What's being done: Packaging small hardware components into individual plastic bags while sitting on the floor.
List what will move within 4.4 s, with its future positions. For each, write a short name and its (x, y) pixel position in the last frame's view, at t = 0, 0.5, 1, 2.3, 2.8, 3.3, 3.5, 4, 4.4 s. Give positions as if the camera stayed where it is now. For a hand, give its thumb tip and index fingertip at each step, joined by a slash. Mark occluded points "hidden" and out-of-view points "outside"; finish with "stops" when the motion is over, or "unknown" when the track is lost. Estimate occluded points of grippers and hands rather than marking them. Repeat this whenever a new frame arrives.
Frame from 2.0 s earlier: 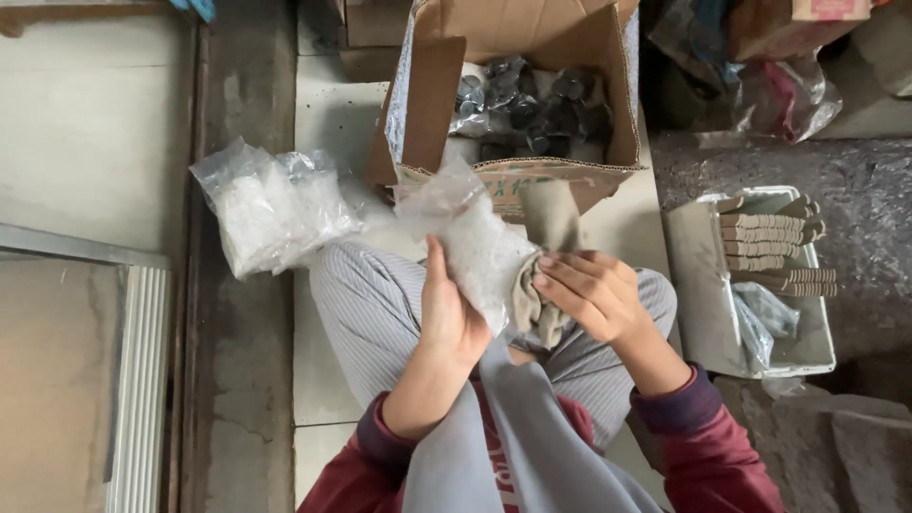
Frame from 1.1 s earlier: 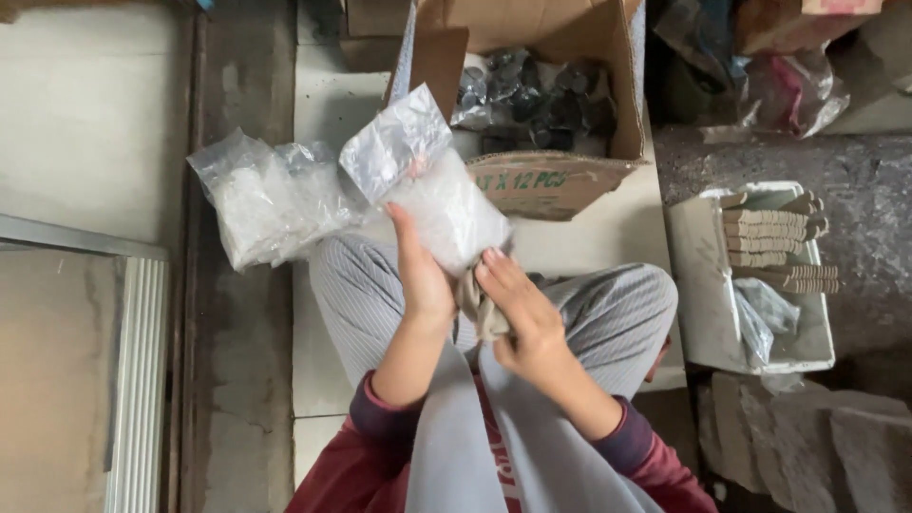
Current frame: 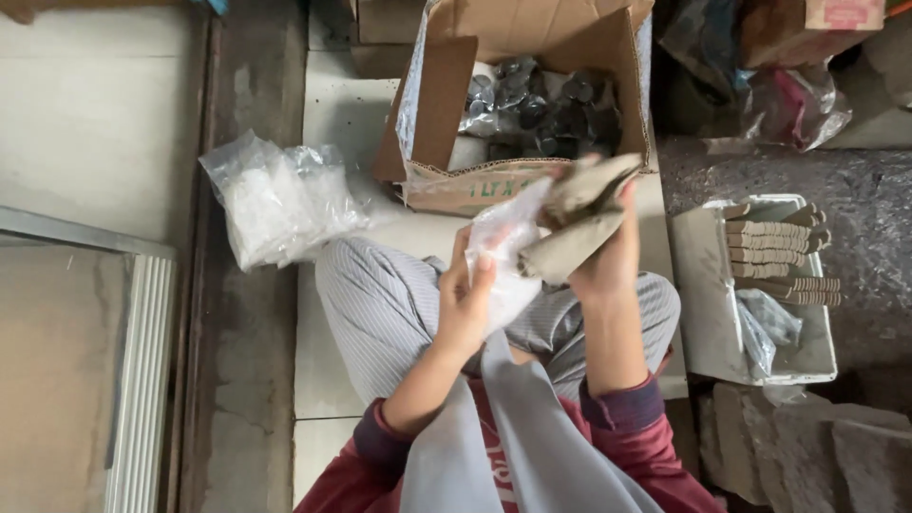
small clear plastic bag of white pieces: (504, 254) (499, 250) (513, 256) (504, 297) (503, 298) (499, 299) hidden hidden hidden
grey-beige wiping cloth: (577, 221) (523, 284) (556, 257) (532, 278) (529, 262) (519, 264) (539, 268) (524, 271) (528, 274)
left hand: (494, 258)/(508, 240) (481, 227)/(494, 226) (505, 235)/(509, 231) (509, 257)/(516, 278) (510, 254)/(514, 275) (492, 242)/(505, 274) (516, 257)/(521, 283) (513, 276)/(513, 252) (493, 275)/(513, 226)
right hand: (632, 188)/(583, 167) (529, 257)/(542, 235) (552, 254)/(547, 227) (525, 255)/(544, 254) (520, 253)/(536, 242) (502, 280)/(520, 239) (522, 260)/(548, 243) (520, 284)/(523, 230) (517, 305)/(521, 231)

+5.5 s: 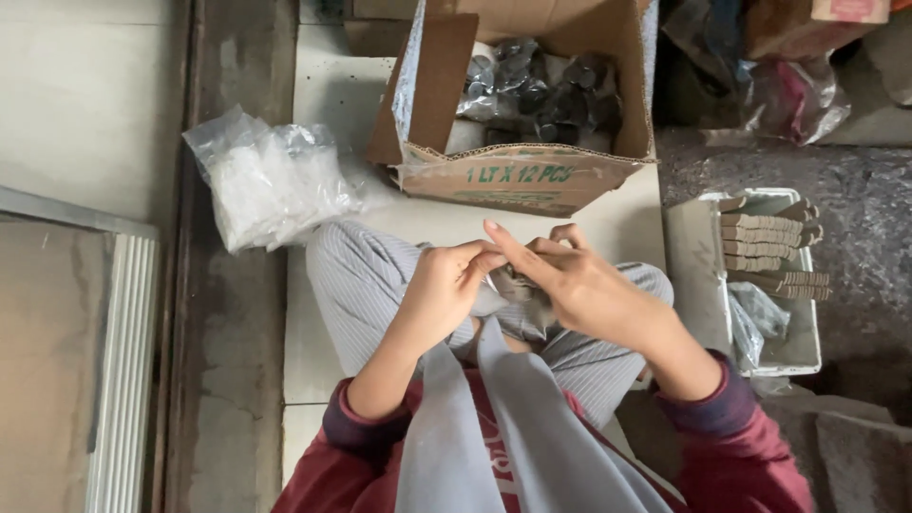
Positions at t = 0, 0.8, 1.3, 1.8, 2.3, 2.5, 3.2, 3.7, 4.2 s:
small clear plastic bag of white pieces: (492, 292) (516, 292) (506, 288) (500, 274) (502, 258) (500, 261) (503, 268) (488, 268) (505, 258)
grey-beige wiping cloth: (522, 285) (542, 271) (543, 275) (580, 263) (649, 249) (605, 237) (553, 247) (524, 246) (548, 255)
left hand: (500, 256)/(502, 273) (520, 260)/(528, 260) (518, 243)/(536, 235) (498, 242)/(521, 220) (492, 226)/(515, 203) (492, 226)/(518, 206) (504, 235)/(519, 230) (496, 223)/(510, 220) (493, 238)/(496, 249)
right hand: (545, 259)/(499, 223) (542, 257)/(541, 245) (535, 300)/(529, 252) (652, 236)/(652, 239) (710, 208)/(708, 202) (704, 221)/(704, 211) (546, 247)/(519, 186) (509, 257)/(502, 175) (541, 230)/(529, 172)

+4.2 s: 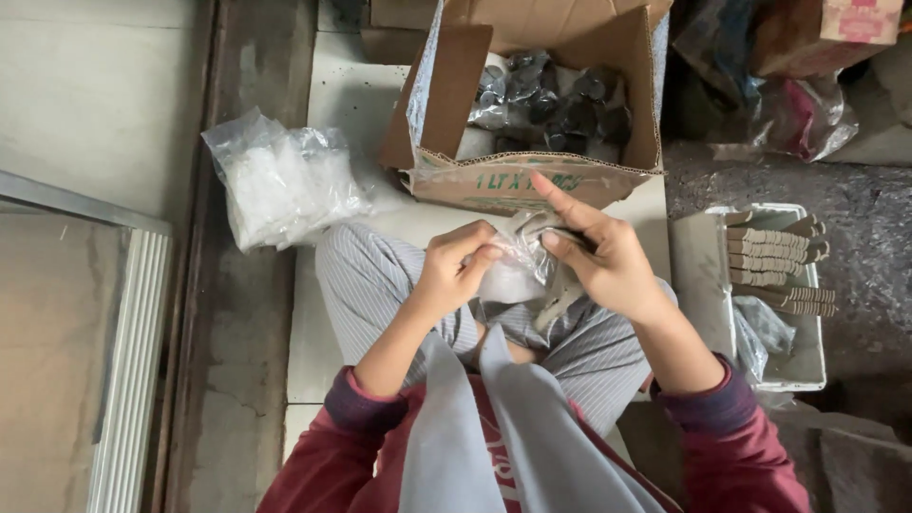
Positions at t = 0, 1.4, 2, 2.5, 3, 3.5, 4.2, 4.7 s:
small clear plastic bag of white pieces: (513, 266) (501, 305) (507, 308) (507, 305) (496, 296) (500, 290) (503, 291) (493, 305)
grey-beige wiping cloth: (556, 264) (551, 286) (544, 283) (546, 287) (540, 297) (542, 306) (540, 310) (618, 297)
left hand: (502, 246)/(504, 257) (493, 259)/(486, 286) (506, 264)/(491, 296) (509, 262)/(500, 282) (501, 251)/(493, 269) (498, 243)/(489, 263) (494, 241)/(489, 271) (484, 260)/(489, 278)
right hand: (549, 240)/(538, 183) (539, 267)/(525, 234) (538, 263)/(522, 223) (541, 258)/(526, 217) (524, 275)/(521, 225) (543, 284)/(533, 215) (511, 339)/(527, 241) (620, 313)/(624, 273)

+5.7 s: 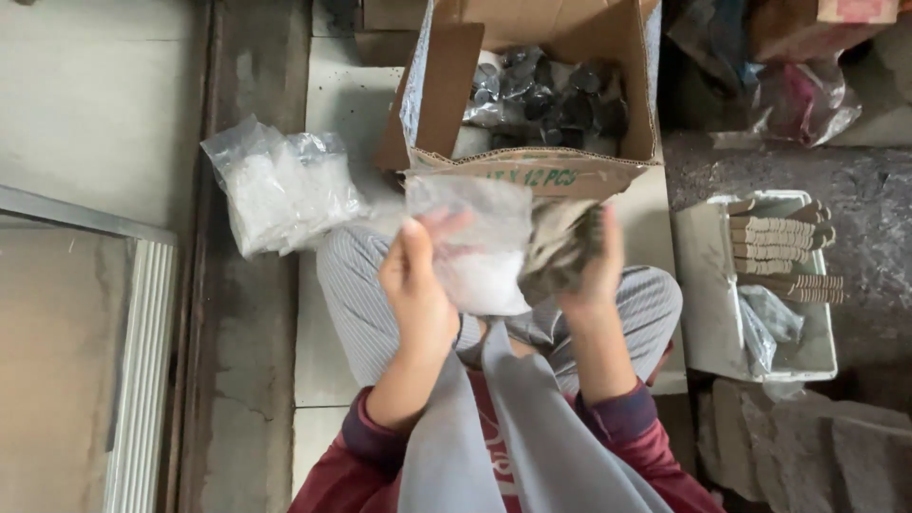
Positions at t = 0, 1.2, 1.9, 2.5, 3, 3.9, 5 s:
small clear plastic bag of white pieces: (475, 245) (458, 191) (427, 201) (375, 194) (394, 209) (226, 267) (232, 271)
grey-beige wiping cloth: (561, 249) (530, 285) (490, 168) (483, 265) (469, 260) (282, 272) (577, 231)
left hand: (412, 222)/(449, 216) (440, 201)/(439, 182) (438, 213)/(437, 197) (357, 194)/(357, 190) (387, 240)/(381, 245) (258, 280)/(214, 283) (431, 153)/(442, 140)
right hand: (606, 206)/(571, 197) (537, 321)/(536, 307) (510, 213)/(476, 159) (508, 265)/(481, 257) (449, 251)/(452, 253) (257, 273)/(265, 257) (573, 218)/(560, 199)

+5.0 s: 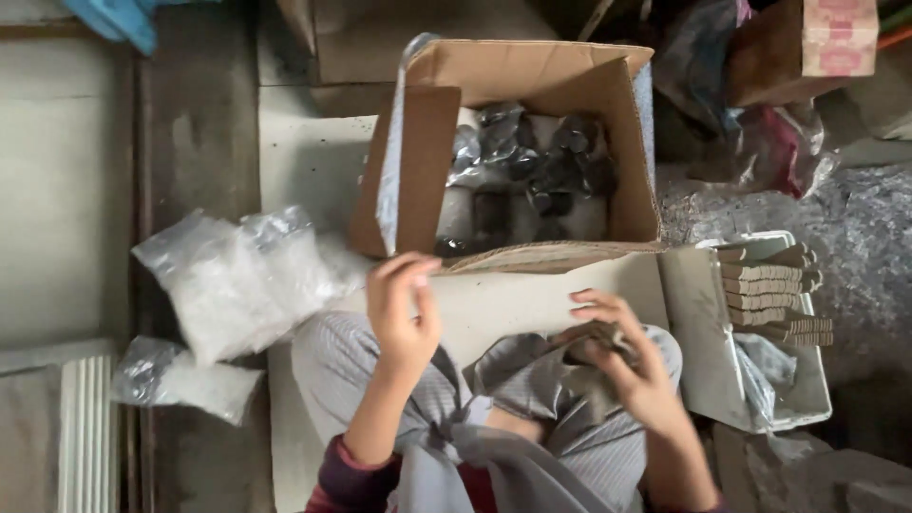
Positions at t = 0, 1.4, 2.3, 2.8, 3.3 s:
grey-beige wiping cloth: (596, 359) hidden hidden (607, 458) (525, 456)
small clear plastic bag of white pieces: hidden (559, 243) (574, 308) (547, 415) (526, 375)
left hand: (421, 281)/(432, 263) (507, 262)/(524, 273) (547, 378)/(534, 301) (492, 400)/(505, 432) (445, 413)/(509, 350)
right hand: (588, 342)/(572, 321) (587, 232)/(561, 235) (581, 337)/(613, 314) (555, 460)/(582, 440) (530, 475)/(544, 407)

